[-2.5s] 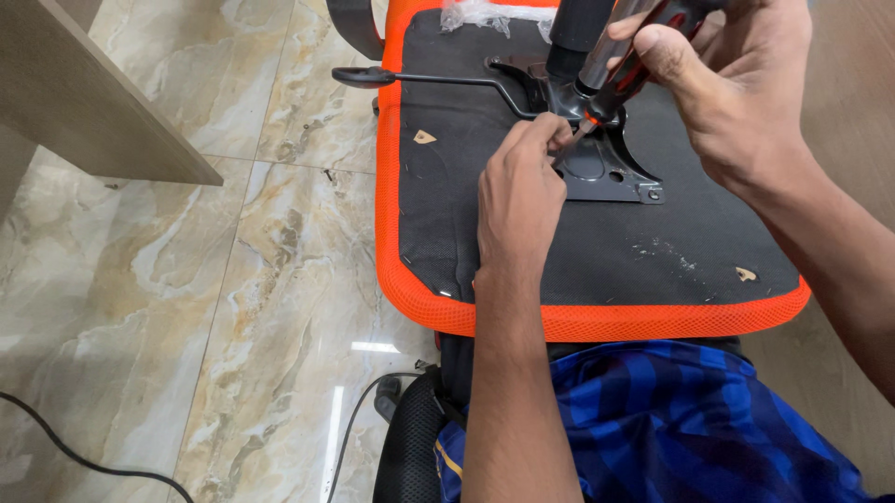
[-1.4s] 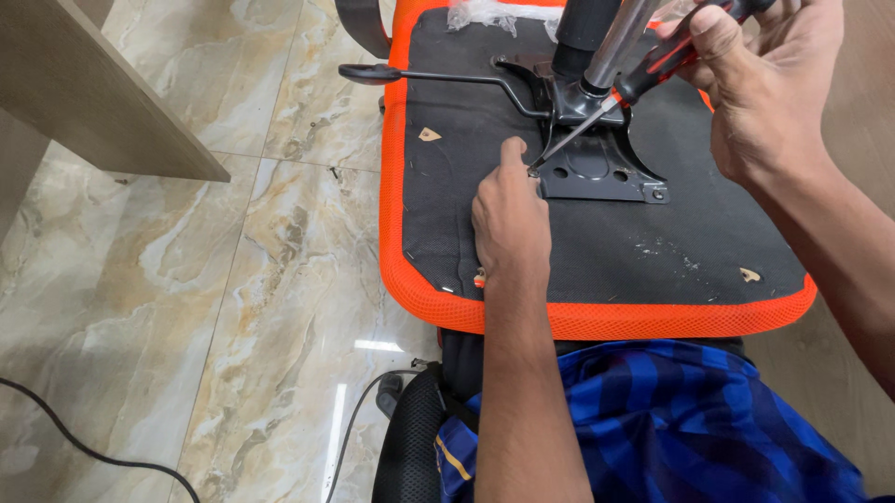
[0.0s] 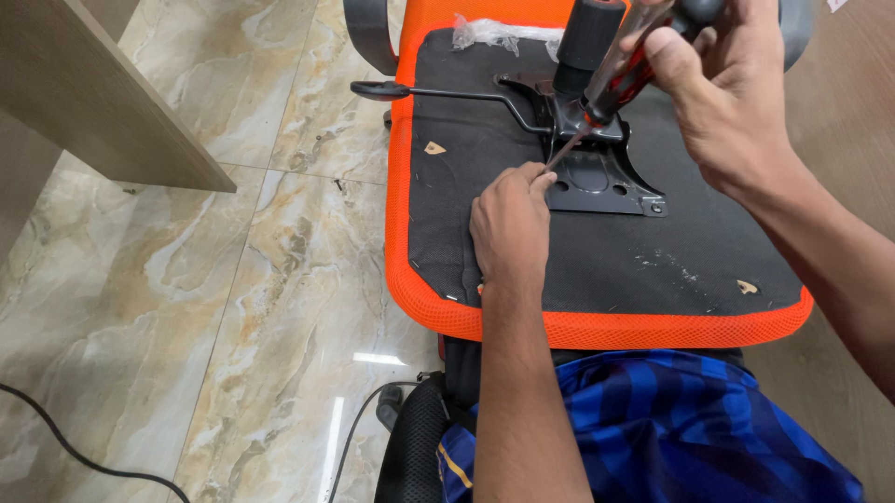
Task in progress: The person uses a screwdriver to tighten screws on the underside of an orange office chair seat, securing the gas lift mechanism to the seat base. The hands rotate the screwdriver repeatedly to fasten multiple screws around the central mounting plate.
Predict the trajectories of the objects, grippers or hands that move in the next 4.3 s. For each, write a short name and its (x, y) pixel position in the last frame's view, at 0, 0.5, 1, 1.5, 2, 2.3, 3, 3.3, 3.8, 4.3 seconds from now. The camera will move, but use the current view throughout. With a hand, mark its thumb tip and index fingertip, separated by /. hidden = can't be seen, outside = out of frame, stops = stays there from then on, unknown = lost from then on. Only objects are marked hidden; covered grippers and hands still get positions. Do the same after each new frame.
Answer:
red and black screwdriver: (626, 78) (635, 77) (631, 80) (640, 80) (663, 79) (664, 83) (653, 92) (643, 87) (624, 86) (622, 88)
left hand: (546, 174)/(542, 176) (557, 180)/(557, 176) (551, 190)/(552, 168) (552, 200)/(554, 172) (552, 198)/(559, 173) (556, 193)/(559, 173) (544, 198)/(549, 172) (541, 188)/(542, 173) (543, 183)/(546, 175) (546, 181)/(552, 177)
right hand: (652, 32)/outside (650, 43)/outside (653, 60)/outside (658, 56)/outside (676, 52)/outside (679, 55)/outside (672, 72)/(730, 25) (660, 52)/(687, 29) (683, 30)/(658, 46) (658, 46)/(662, 44)

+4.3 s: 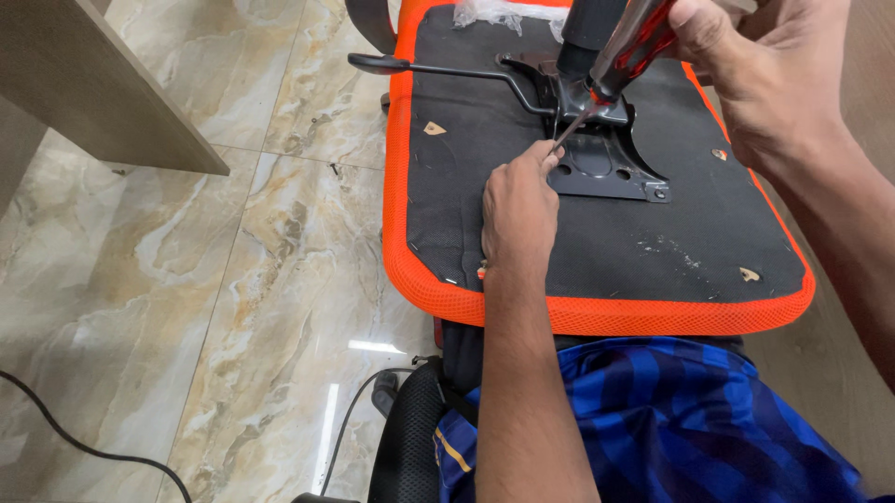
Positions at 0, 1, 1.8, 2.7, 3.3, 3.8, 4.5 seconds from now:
red and black screwdriver: (632, 59) (630, 33) (647, 41) (630, 35) (634, 28) (644, 34) (631, 34)
left hand: (549, 160)/(555, 157) (544, 163)/(556, 138) (551, 154)/(553, 129) (551, 161)/(547, 137) (550, 159)/(549, 139) (550, 158)/(555, 144) (559, 148)/(553, 125)
right hand: (672, 12)/(676, 10) (684, 19)/outside (665, 2)/outside (643, 11)/outside (652, 11)/outside (674, 25)/outside (623, 6)/outside

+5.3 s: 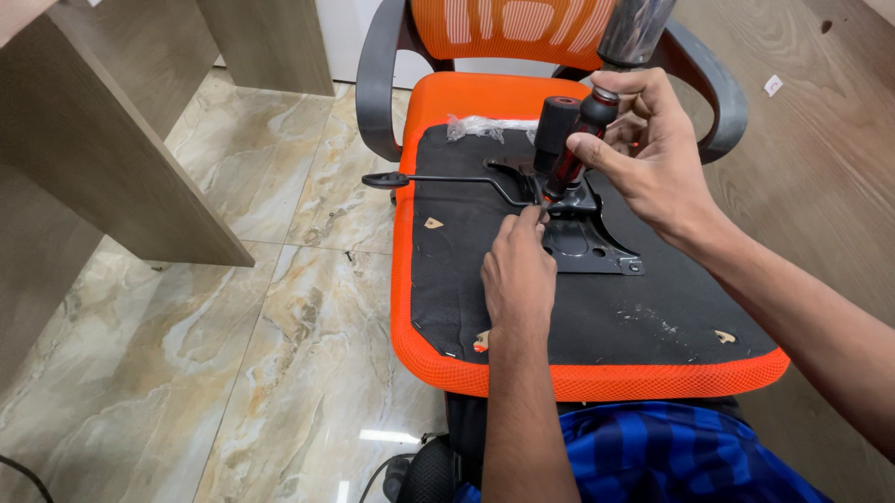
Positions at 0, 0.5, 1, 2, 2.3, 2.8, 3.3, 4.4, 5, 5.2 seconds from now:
left hand: (539, 232)/(539, 219) (535, 246)/(537, 218) (537, 234)/(536, 217) (534, 240)/(532, 222) (527, 254)/(531, 221) (525, 252)/(530, 229) (525, 254)/(525, 228) (532, 260)/(527, 233) (528, 249)/(529, 233) (531, 241)/(528, 227)
right hand: (573, 140)/(596, 81) (571, 156)/(597, 84) (559, 159)/(568, 119) (546, 179)/(568, 144) (560, 182)/(550, 150) (560, 178)/(551, 143) (558, 184)/(554, 149) (560, 185)/(554, 153) (552, 181)/(545, 145) (547, 183)/(563, 141)

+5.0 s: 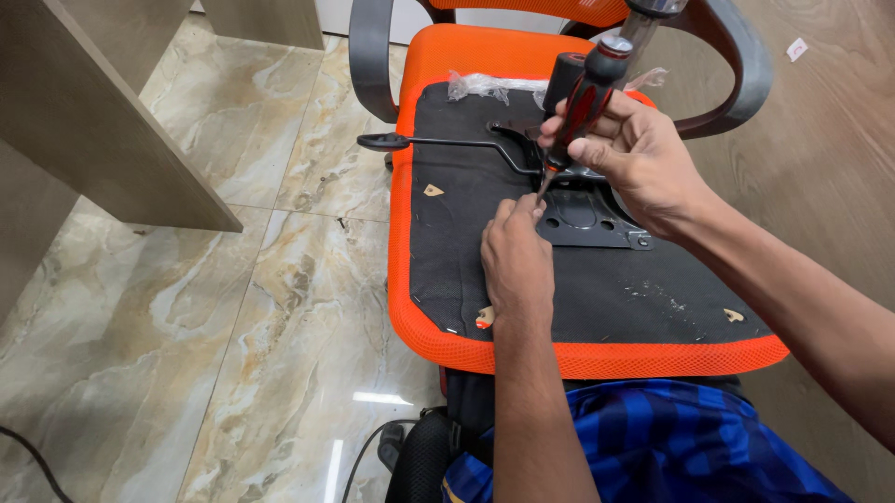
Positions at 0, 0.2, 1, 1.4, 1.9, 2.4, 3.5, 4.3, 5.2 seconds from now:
red and black screwdriver: (580, 113) (590, 115) (593, 112) (580, 109) (586, 115) (588, 118) (579, 129) (601, 117) (581, 110)
right hand: (567, 147)/(561, 107) (560, 150)/(579, 104) (573, 141)/(565, 106) (555, 149)/(555, 121) (564, 149)/(567, 116) (565, 151)/(572, 117) (563, 165)/(565, 124) (570, 138)/(569, 104) (564, 150)/(559, 113)

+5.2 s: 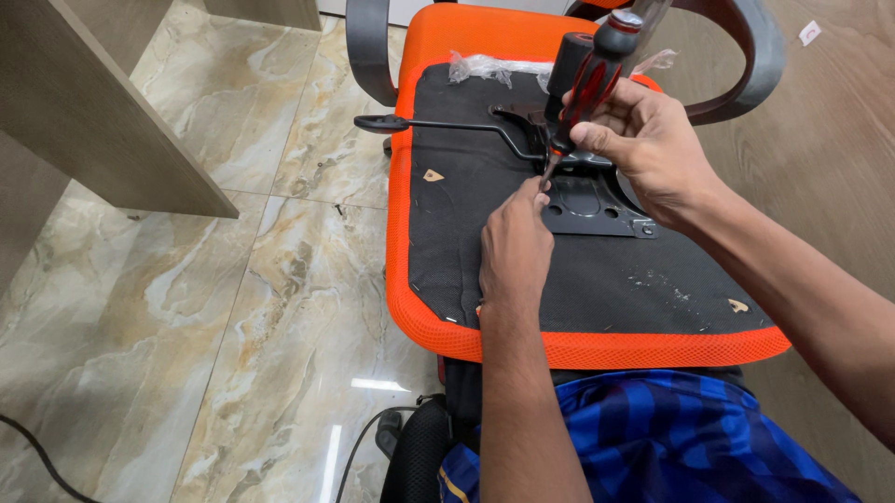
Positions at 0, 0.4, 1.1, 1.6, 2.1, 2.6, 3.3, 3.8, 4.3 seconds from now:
red and black screwdriver: (589, 92) (576, 89) (611, 101) (610, 103) (604, 101) (586, 99) (605, 103) (597, 105) (583, 110)
right hand: (570, 134)/(565, 96) (589, 117)/(578, 81) (576, 133)/(566, 108) (573, 139)/(577, 119) (571, 139)/(580, 116) (571, 134)/(574, 98) (570, 134)/(578, 99) (568, 140)/(584, 95) (559, 146)/(564, 103)

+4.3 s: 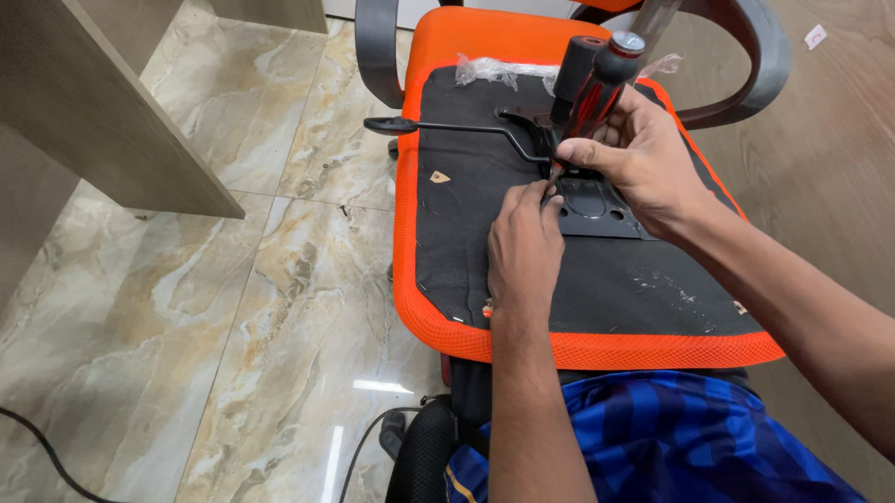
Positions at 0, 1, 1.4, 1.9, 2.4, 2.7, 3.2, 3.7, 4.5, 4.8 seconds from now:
red and black screwdriver: (589, 112) (602, 106) (605, 105) (609, 103) (599, 97) (606, 105) (602, 106) (599, 105) (599, 101) (599, 110)
left hand: (547, 195)/(547, 190) (547, 200)/(547, 194) (549, 198)/(546, 191) (543, 212)/(543, 184) (541, 216)/(541, 185) (546, 204)/(547, 192) (550, 204)/(546, 190) (547, 204)/(543, 188) (541, 217)/(542, 193) (547, 208)/(542, 193)
right hand: (565, 147)/(570, 105) (580, 139)/(583, 101) (590, 132)/(581, 105) (587, 131)/(582, 103) (590, 128)/(584, 97) (570, 136)/(582, 96) (569, 140)/(584, 105) (565, 142)/(581, 95) (591, 131)/(580, 96) (572, 146)/(586, 106)

